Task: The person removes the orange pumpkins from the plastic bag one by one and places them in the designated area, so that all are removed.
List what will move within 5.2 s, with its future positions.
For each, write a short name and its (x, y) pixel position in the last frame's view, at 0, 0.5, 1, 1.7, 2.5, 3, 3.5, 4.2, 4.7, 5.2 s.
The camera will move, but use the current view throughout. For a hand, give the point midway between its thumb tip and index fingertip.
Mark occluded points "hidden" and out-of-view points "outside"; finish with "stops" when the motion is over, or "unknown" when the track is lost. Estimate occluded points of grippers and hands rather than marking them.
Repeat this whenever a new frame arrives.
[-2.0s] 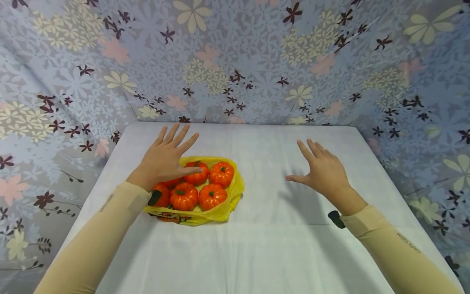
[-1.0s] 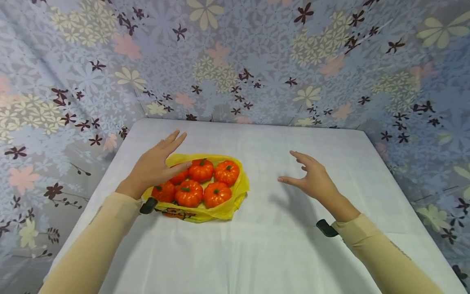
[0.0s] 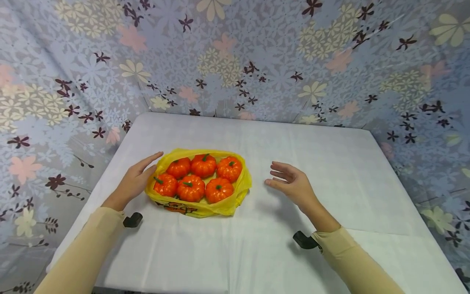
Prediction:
small orange pumpkin: (220, 190) (220, 190) (220, 190) (219, 192) (218, 186) (229, 173) (248, 167) (288, 164) (310, 166) (320, 170)
right hand: (274, 172) (258, 176) (238, 183) (228, 189) (226, 187) (238, 176) (258, 168) (297, 164) (319, 166) (330, 169)

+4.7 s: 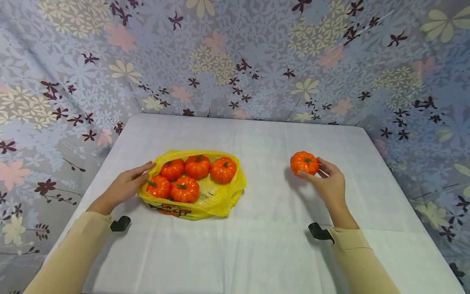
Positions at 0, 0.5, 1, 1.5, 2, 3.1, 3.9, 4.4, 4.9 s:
small orange pumpkin: (304, 164) (314, 168) (326, 170) (328, 173) stops
right hand: (314, 163) (325, 166) (335, 168) (339, 170) (342, 168) (297, 157) (261, 161) (242, 164) (230, 166)

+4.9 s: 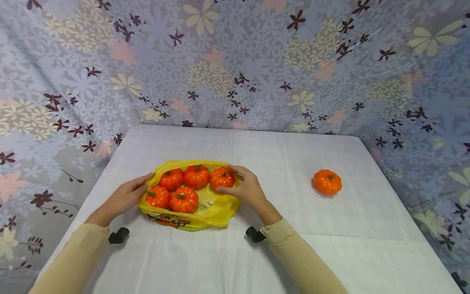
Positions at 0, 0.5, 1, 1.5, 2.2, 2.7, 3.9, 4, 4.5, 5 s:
small orange pumpkin: (222, 180) (222, 179) (223, 180) (225, 178) (256, 170) (277, 172) (295, 175) stops
right hand: (229, 176) (229, 176) (229, 178) (233, 175) (264, 168) (284, 170) (303, 175) (303, 175) (301, 170) (291, 160)

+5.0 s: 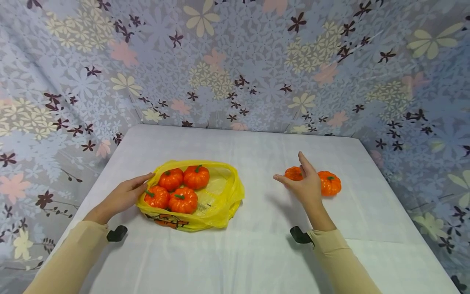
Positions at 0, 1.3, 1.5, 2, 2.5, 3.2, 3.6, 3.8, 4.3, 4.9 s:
small orange pumpkin: (183, 201) (183, 201) (183, 201) (183, 201) (183, 201) (183, 202) (182, 201) (182, 201) (184, 198) (192, 185)
right hand: (292, 163) (238, 179) (231, 182) (212, 189) (197, 197) (190, 202) (189, 201) (189, 201) (190, 197) (199, 184)

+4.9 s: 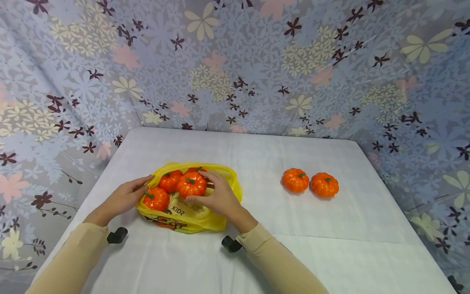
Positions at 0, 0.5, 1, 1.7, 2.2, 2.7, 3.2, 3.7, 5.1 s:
small orange pumpkin: (192, 185) (209, 177) (227, 171) (253, 170) (261, 174) stops
right hand: (199, 184) (215, 175) (234, 169) (259, 168) (268, 173) (268, 174) (270, 175) (269, 171) (226, 178)

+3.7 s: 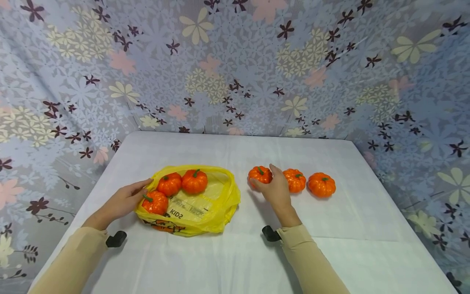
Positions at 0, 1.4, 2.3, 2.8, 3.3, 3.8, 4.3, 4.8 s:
right hand: (266, 172) (223, 179) (211, 183) (205, 183) (205, 182) stops

